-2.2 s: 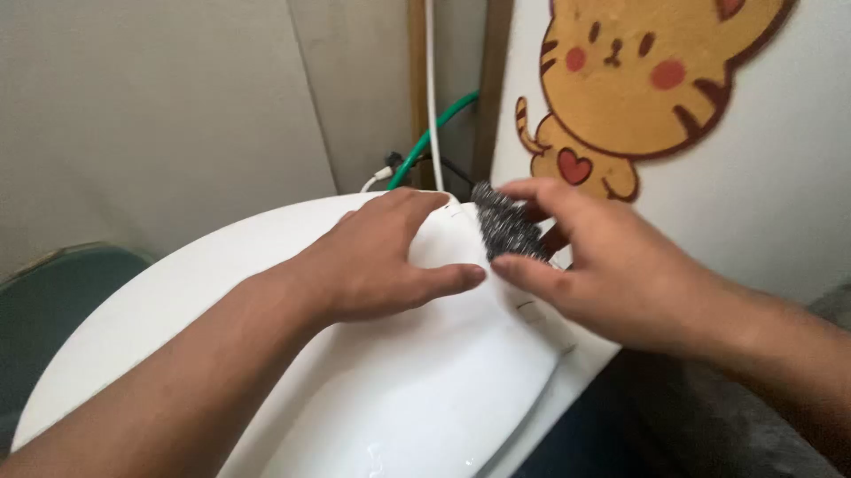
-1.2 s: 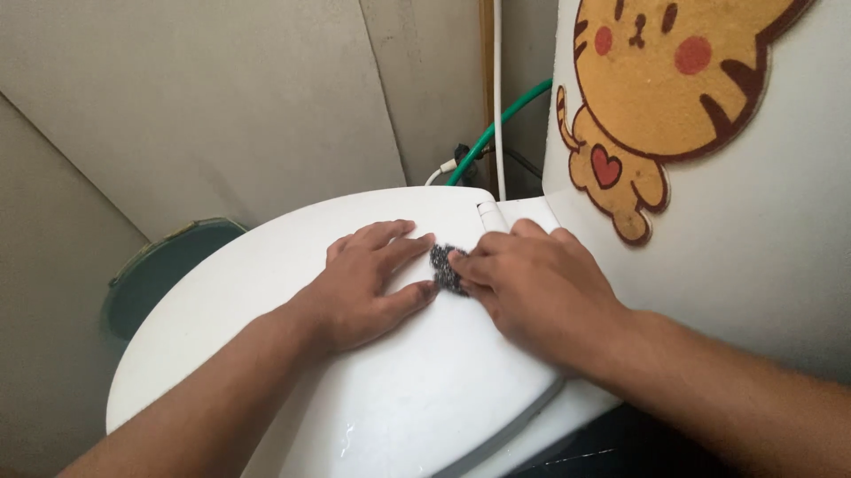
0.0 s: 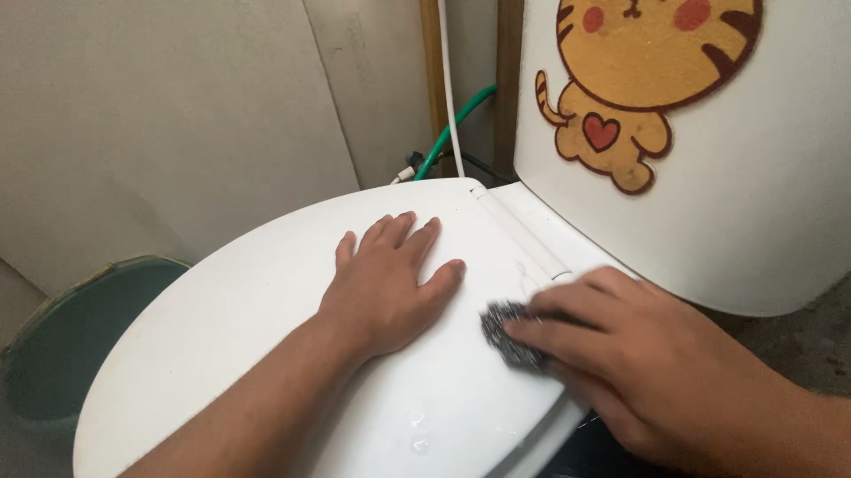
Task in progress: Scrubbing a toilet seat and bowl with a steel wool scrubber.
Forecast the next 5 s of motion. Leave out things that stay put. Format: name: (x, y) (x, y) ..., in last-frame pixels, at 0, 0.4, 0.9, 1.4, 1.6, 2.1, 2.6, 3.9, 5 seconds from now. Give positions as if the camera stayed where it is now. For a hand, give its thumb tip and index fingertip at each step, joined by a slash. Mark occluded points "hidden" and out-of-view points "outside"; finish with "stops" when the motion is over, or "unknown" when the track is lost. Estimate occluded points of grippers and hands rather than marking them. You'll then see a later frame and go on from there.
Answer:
steel wool scrubber: (513, 335) (481, 255) (485, 236) (511, 267) (487, 238) (459, 190) (504, 241) (490, 218) (449, 204)
left hand: (456, 270)/(430, 227) (455, 267)/(431, 228) (455, 266)/(433, 227) (459, 270)/(430, 231) (457, 271)/(434, 228) (461, 270)/(434, 232) (457, 271)/(433, 230) (457, 267)/(433, 226) (443, 264)/(415, 209)
right hand: (560, 377)/(516, 333) (515, 280)/(487, 253) (504, 254)/(494, 242) (539, 294)/(516, 263) (508, 257)/(490, 232) (488, 201)/(467, 183) (536, 257)/(503, 230) (507, 230)/(490, 205) (468, 210)/(444, 192)

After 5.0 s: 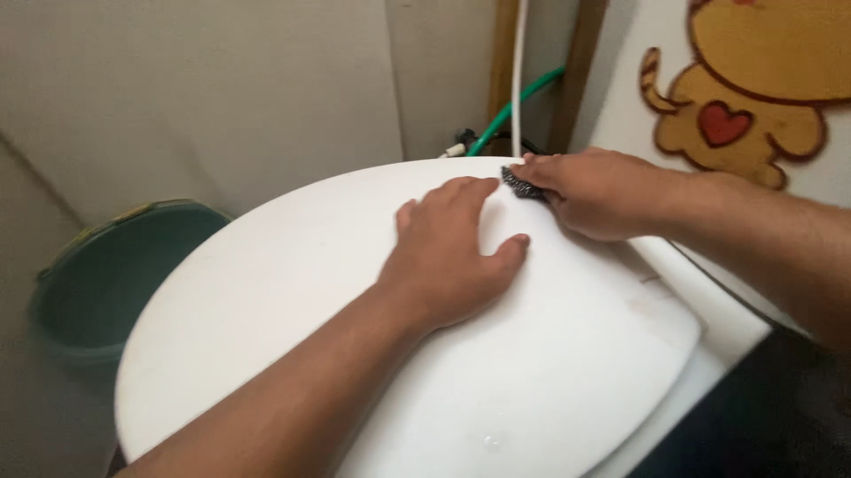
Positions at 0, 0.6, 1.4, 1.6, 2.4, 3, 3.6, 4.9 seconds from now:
steel wool scrubber: (521, 183) (521, 188) (516, 205) (503, 180) (560, 278) (730, 335) outside outside
left hand: (520, 245)/(490, 183) (502, 265)/(466, 205) (502, 278)/(455, 210) (502, 278)/(457, 211) (512, 282)/(462, 214) (653, 299)/(612, 205) (719, 312)/(661, 234) (728, 308)/(662, 241)
right hand: (544, 192)/(514, 170) (548, 201)/(517, 175) (538, 213)/(510, 186) (527, 192)/(498, 162) (582, 304)/(548, 270) (789, 373)/(729, 322) outside outside

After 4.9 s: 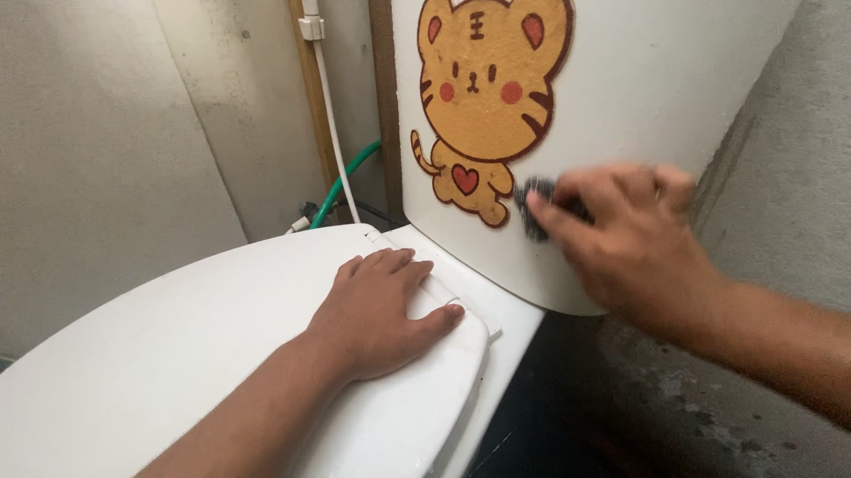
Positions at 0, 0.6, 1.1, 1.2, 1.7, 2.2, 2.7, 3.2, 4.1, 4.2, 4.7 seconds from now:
steel wool scrubber: (543, 210) (519, 230) (524, 233) (528, 228) (537, 182) (509, 261) (524, 189) (515, 259) (454, 289) (454, 289) (449, 281)
left hand: (455, 314)/(423, 272) (458, 314)/(427, 269) (458, 314)/(427, 271) (461, 317)/(430, 277) (452, 322)/(423, 278) (454, 316)/(425, 277) (456, 317)/(427, 275) (456, 318)/(427, 278) (444, 316)/(418, 270) (442, 315)/(417, 270) (423, 309)/(414, 270)
right hand: (561, 232)/(542, 206) (549, 250)/(525, 225) (560, 255)/(527, 229) (567, 250)/(529, 222) (579, 195)/(542, 173) (556, 299)/(512, 270) (569, 208)/(534, 183) (554, 282)/(517, 258) (468, 304)/(461, 286) (465, 306)/(464, 292) (482, 319)/(454, 285)

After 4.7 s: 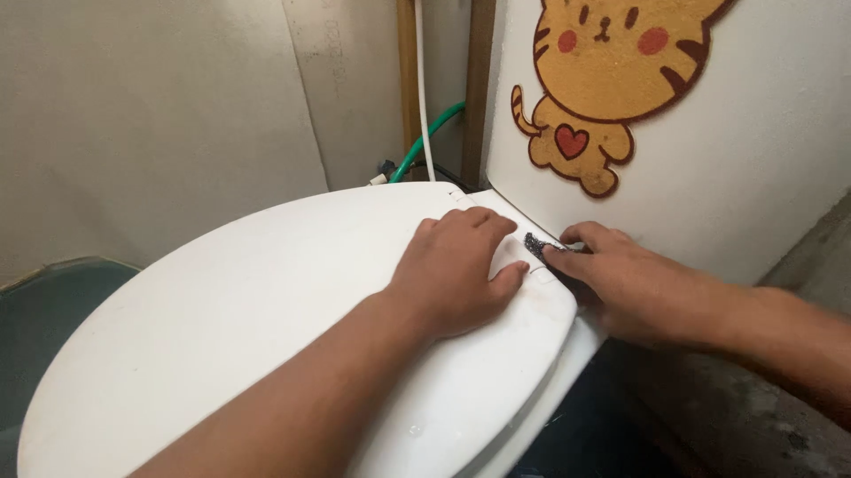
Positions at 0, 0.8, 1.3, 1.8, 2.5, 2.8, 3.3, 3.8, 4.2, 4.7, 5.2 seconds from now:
steel wool scrubber: (540, 248) (512, 227) (484, 199) (538, 245) (494, 203) (491, 202) (557, 263) (527, 239) (530, 242) (547, 254) (547, 254)
left hand: (519, 271)/(509, 230) (427, 284)/(392, 238) (428, 279)/(397, 237) (425, 283)/(392, 241) (426, 282)/(394, 240) (427, 281)/(397, 237) (428, 282)/(397, 237) (428, 279)/(397, 238) (426, 280)/(397, 239) (429, 279)/(395, 240) (525, 263)/(499, 220)
right hand: (572, 292)/(544, 253) (524, 251)/(516, 234) (498, 222)/(477, 189) (549, 265)/(538, 269) (503, 223)/(490, 222) (512, 218)/(479, 211) (585, 296)/(559, 257) (554, 258)/(522, 227) (535, 262)/(523, 234) (609, 184)/(598, 153) (740, 285)/(717, 266)

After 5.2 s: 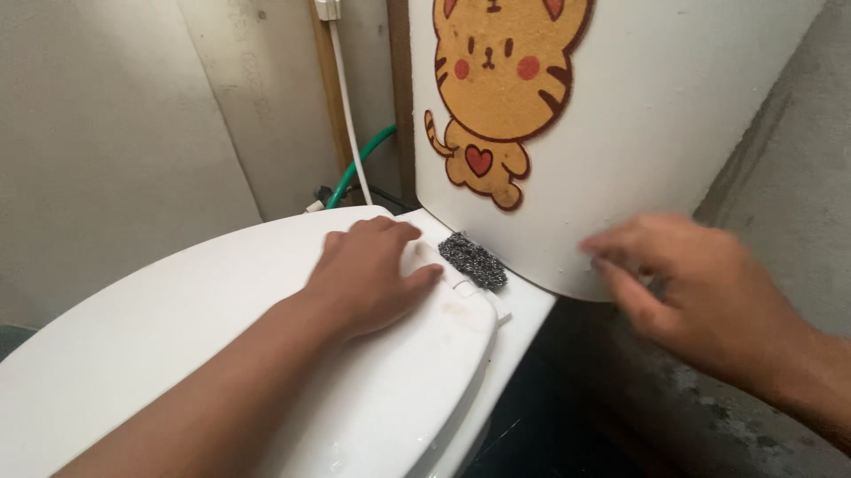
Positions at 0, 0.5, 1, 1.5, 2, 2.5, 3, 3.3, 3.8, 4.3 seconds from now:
steel wool scrubber: (472, 262) (472, 262) (482, 268) (482, 266) (484, 270) (479, 258) (444, 234) (420, 220) (466, 267) (476, 262)
left hand: (436, 274)/(415, 237) (468, 266)/(438, 239) (490, 270)/(447, 247) (502, 280)/(455, 261) (497, 285)/(446, 272) (479, 282)/(450, 266) (442, 250)/(418, 245) (418, 231)/(399, 237) (479, 261)/(437, 261) (477, 262)/(442, 272)
right hand: (615, 273)/(597, 259) (628, 214)/(782, 115) (625, 215)/(771, 103) (594, 258)/(678, 136) (516, 308)/(504, 217) (512, 275)/(501, 217) (498, 269)/(490, 211) (497, 278)/(489, 218) (501, 274)/(482, 216) (502, 277)/(481, 224)

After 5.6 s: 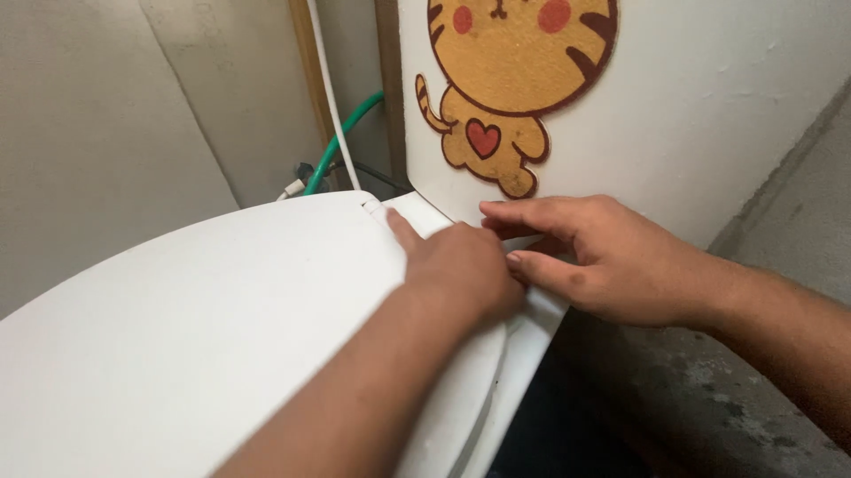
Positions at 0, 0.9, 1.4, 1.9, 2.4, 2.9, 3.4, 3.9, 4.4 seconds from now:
steel wool scrubber: hidden (517, 255) (409, 288) (301, 338) (270, 334) (269, 315) (170, 355) (140, 380) outside
left hand: (511, 275)/(490, 264) (522, 268)/(510, 263) (399, 312)/(393, 303) (294, 356)/(291, 328) (161, 378)/(130, 317) outside outside outside outside
right hand: (516, 263)/(483, 211) (530, 258)/(500, 216) (423, 312)/(384, 252) (333, 345)/(296, 285) (291, 381)/(280, 327) (281, 364)/(297, 311) (174, 396)/(203, 337) (145, 429)/(171, 361) outside

